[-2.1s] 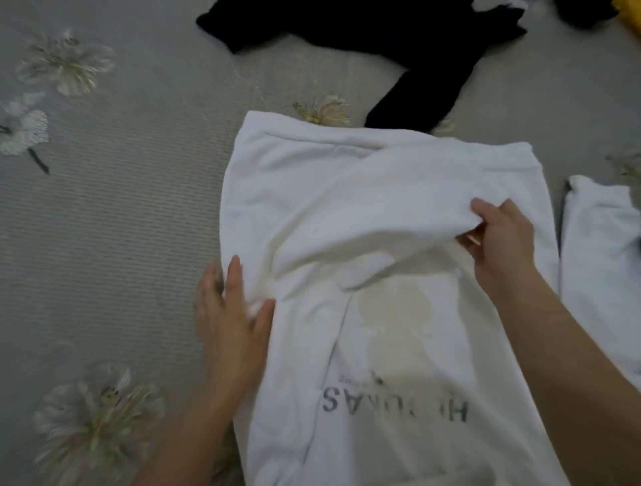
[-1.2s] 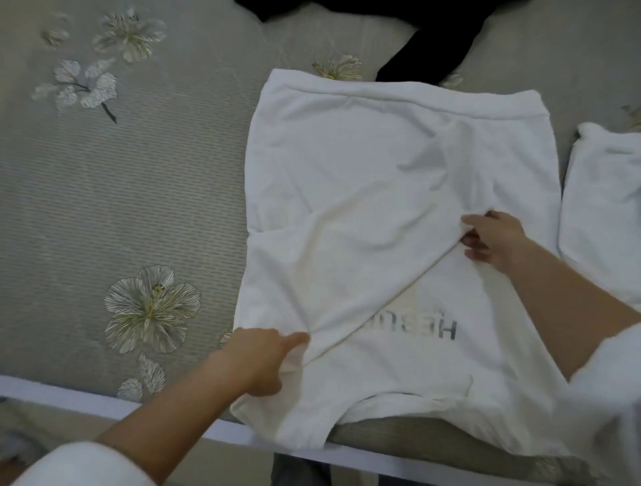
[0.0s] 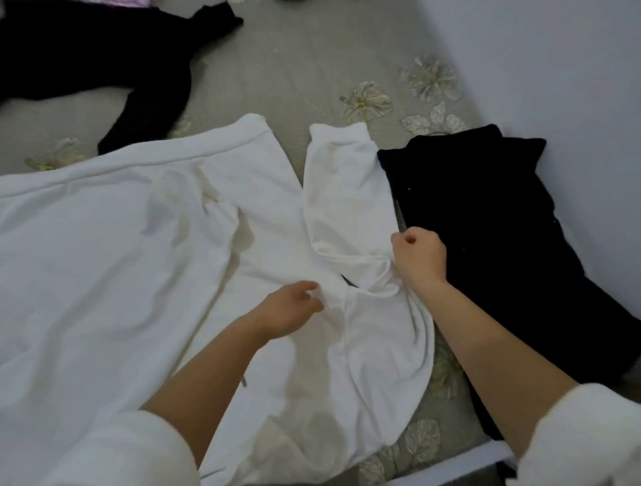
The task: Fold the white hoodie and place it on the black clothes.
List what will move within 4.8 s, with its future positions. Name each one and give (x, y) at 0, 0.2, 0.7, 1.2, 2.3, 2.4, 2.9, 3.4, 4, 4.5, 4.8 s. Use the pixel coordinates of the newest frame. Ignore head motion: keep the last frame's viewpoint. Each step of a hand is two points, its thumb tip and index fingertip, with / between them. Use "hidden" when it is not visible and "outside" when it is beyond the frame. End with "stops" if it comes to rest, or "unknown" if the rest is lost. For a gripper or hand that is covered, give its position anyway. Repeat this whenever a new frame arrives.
white sweatshirt: (180, 301) (178, 302) (155, 293) (176, 320) (173, 318) (178, 315) (179, 320) (187, 338) (119, 345) (122, 272) (136, 257)
left hand: (321, 296)/(321, 280) (297, 215)/(313, 218) (330, 292)/(321, 251) (156, 237)/(150, 208) outside outside outside outside outside outside (19, 229)/(1, 214)
right hand: (399, 236)/(404, 252) (353, 265)/(356, 270) (361, 372)/(348, 355) (344, 326)/(345, 318) (356, 370)/(369, 366) (349, 373)/(366, 366) (342, 434)/(363, 438) outside (288, 332)/(287, 328) (234, 149)/(224, 148) (186, 177)/(195, 173)

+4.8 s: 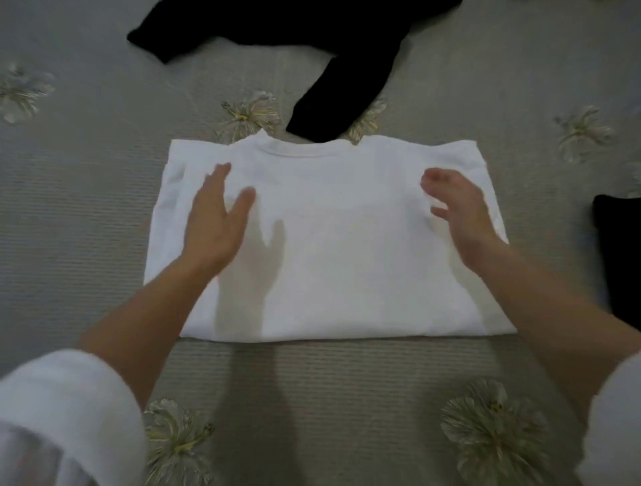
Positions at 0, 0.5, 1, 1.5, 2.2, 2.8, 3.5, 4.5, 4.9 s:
white sweatshirt: (329, 240) (334, 241) (340, 272) (286, 276) (210, 272) (193, 280) (215, 283) (294, 355) outside
left hand: (246, 185)/(225, 163) (159, 300)/(120, 305) (143, 347)/(135, 337) (292, 324)/(298, 300) (179, 292)/(189, 281) (132, 275)/(143, 253) (165, 244)/(165, 240) (248, 325)/(247, 292) outside
right hand: (421, 178)/(419, 173) (507, 306)/(548, 320) (509, 331)/(525, 329) (409, 267)/(419, 263) (188, 366)/(180, 326) (318, 367)/(308, 319) (295, 259)/(311, 232) (369, 308)/(384, 293) outside

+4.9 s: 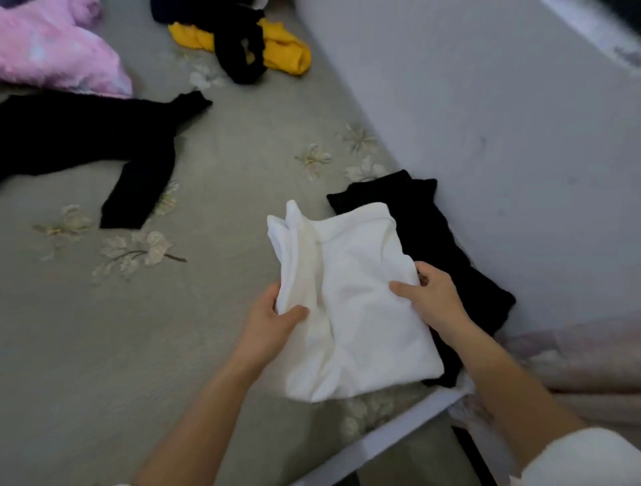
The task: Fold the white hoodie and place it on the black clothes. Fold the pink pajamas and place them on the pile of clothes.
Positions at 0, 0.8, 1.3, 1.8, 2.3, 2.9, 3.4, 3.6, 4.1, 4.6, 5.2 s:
white sweatshirt: (346, 301) (421, 261) (426, 246) stops
pink hooded pajama top: (50, 48) (50, 48) (50, 48) (50, 48) (50, 48) (50, 48) (50, 48) (50, 48) (50, 48) (50, 48) (11, 58)
left hand: (306, 306)/(299, 281) (407, 288)/(397, 272) (299, 284)/(281, 267) outside unknown
right hand: (389, 285)/(393, 275) (444, 269)/(451, 252) (341, 282)/(345, 258) outside unknown

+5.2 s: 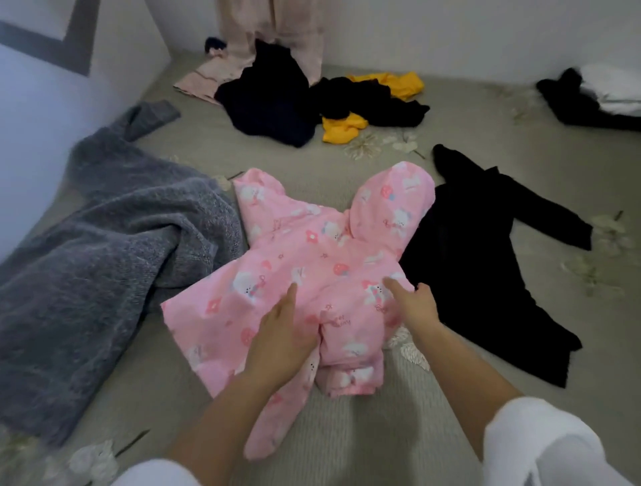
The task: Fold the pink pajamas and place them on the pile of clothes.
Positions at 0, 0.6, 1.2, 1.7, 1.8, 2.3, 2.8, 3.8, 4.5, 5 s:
pink hooded pajama top: (306, 281) (319, 376) (386, 410) (324, 184) (317, 263) (355, 347) (358, 395) (341, 401) (347, 402) (351, 394)
left hand: (316, 324)/(294, 278) (297, 285)/(293, 257) (310, 142)/(317, 144) (89, 216)/(45, 168) (149, 362)/(120, 312) (274, 484)/(261, 395) outside (200, 428)/(201, 424) outside (285, 423)/(293, 430)
right hand: (385, 278)/(411, 286) (405, 382)/(390, 353) (565, 365)/(602, 354) (536, 249)/(540, 243) (483, 322)/(474, 301) (419, 456)/(413, 421) outside outside outside (425, 464)/(417, 460)

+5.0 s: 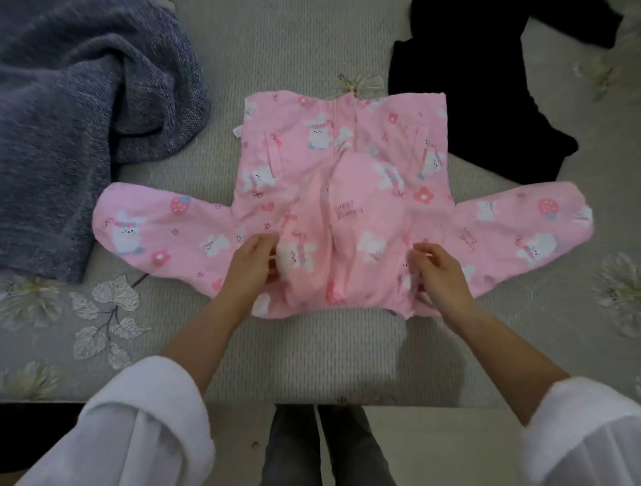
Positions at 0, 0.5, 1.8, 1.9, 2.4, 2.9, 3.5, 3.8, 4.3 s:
pink hooded pajama top: (343, 215) (342, 206) (341, 198) (340, 201) (337, 208) (333, 206) (327, 202) (337, 208) (340, 208)
left hand: (278, 229)/(288, 241) (351, 235)/(362, 194) (353, 214)/(353, 188) (351, 196)/(356, 174) (338, 174)/(336, 149) (195, 262)/(163, 267) (290, 233)/(284, 191) (308, 246)/(307, 211) (308, 321)/(327, 255)
right hand: (412, 251)/(405, 251) (385, 228)/(384, 200) (375, 205)/(374, 179) (370, 213)/(375, 179) (368, 225)/(377, 187) (301, 245)/(304, 213) (324, 240)/(323, 217) (366, 239)/(374, 196) (391, 328)/(383, 261)

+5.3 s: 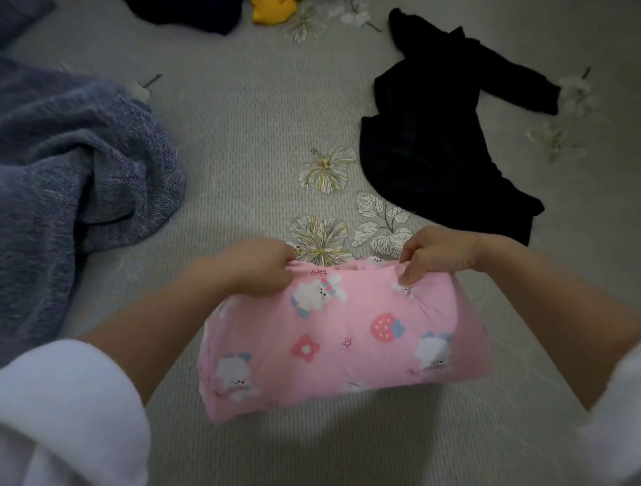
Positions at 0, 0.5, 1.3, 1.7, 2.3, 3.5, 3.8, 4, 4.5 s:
pink hooded pajama top: (343, 336) (339, 315) (333, 318) (335, 329) (426, 385) hidden outside outside outside
left hand: (289, 268)/(286, 268) (343, 297)/(338, 271) (316, 300)/(308, 269) (266, 325)/(193, 315) (343, 367)/(306, 347) unknown
right hand: (402, 282)/(404, 275) (388, 259)/(389, 252) (379, 289)/(368, 260) (404, 301)/(444, 297) (523, 371)/(548, 386) unknown

